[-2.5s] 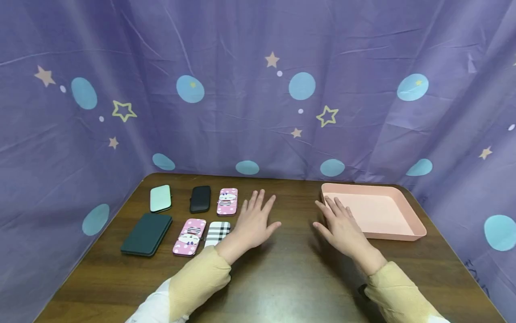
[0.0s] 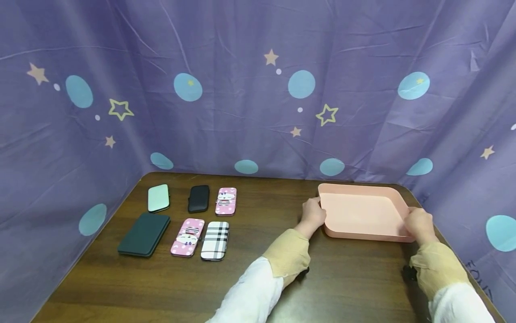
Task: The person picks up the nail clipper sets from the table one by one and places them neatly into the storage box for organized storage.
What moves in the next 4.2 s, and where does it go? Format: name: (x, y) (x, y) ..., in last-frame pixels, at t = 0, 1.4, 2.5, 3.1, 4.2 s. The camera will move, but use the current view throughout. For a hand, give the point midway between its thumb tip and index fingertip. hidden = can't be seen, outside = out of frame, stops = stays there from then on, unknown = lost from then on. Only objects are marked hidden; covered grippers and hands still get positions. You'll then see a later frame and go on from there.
pink plastic tray: (366, 213) (348, 219) (335, 224) (324, 227) (307, 234)
left hand: (317, 204) (299, 216) (283, 217) (271, 219) (253, 225)
right hand: (404, 214) (387, 216) (374, 217) (363, 221) (348, 229)

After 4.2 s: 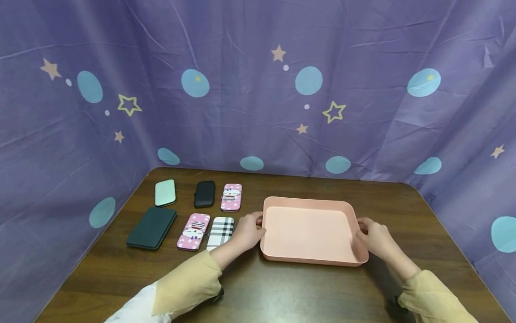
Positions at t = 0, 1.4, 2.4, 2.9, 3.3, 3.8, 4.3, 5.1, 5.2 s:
pink plastic tray: (312, 231) (294, 236) stops
white and black plaid nail clipper case: (220, 233) (220, 233) (220, 233) (222, 235) (222, 235) (224, 232) (222, 228) (249, 205) (255, 206)
left hand: (258, 221) (242, 226) (218, 225) (219, 228) (216, 228) (215, 225) (213, 218) (236, 196) (242, 196)
right hand: (353, 227) (335, 231) (332, 232) (333, 223) (327, 210) (324, 211) stops

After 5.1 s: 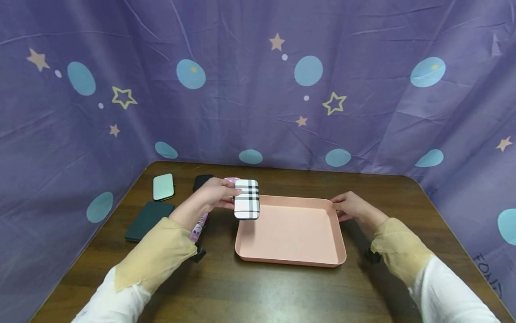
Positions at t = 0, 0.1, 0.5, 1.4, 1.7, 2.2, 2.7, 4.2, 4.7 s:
white and black plaid nail clipper case: (247, 199) (252, 200) (275, 203) (307, 217) (315, 223) (324, 228) stops
left hand: (234, 190) (240, 190) (263, 194) (296, 210) (303, 215) (313, 223) (311, 224) (290, 191) (267, 193)

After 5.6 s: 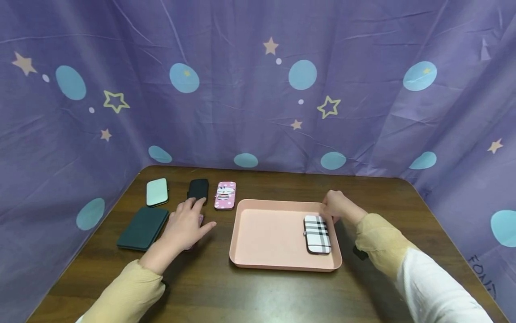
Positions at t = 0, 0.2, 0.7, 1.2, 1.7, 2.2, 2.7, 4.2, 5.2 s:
pink cartoon nail clipper case: (187, 230) (187, 230) (187, 230) (187, 231) (187, 231) (188, 230) (188, 230) (225, 195) (266, 209)
left hand: (204, 210) (192, 212) (179, 219) (180, 225) (180, 228) (181, 227) (179, 224) (216, 192) (256, 205)

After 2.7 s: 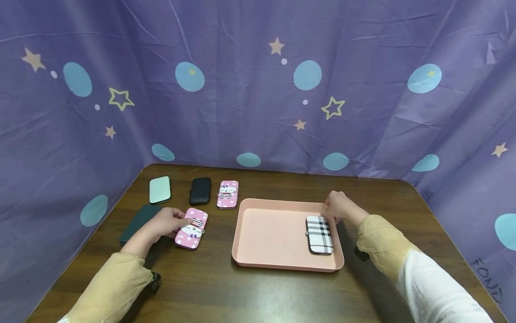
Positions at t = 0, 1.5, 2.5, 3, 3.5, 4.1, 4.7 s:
pink cartoon nail clipper case: (191, 228) (229, 193) (269, 208) (282, 217) (290, 228) (294, 231) (292, 233)
left hand: (182, 222) (219, 190) (259, 204) (273, 214) (284, 221) (285, 228) (281, 229)

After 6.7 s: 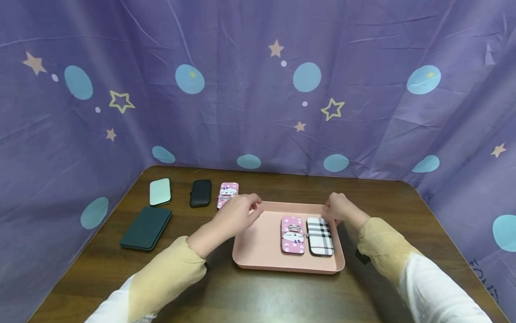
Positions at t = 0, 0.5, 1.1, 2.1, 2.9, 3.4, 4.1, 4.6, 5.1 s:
left hand: (256, 207) (229, 210) (186, 208) (141, 212) (135, 217) stops

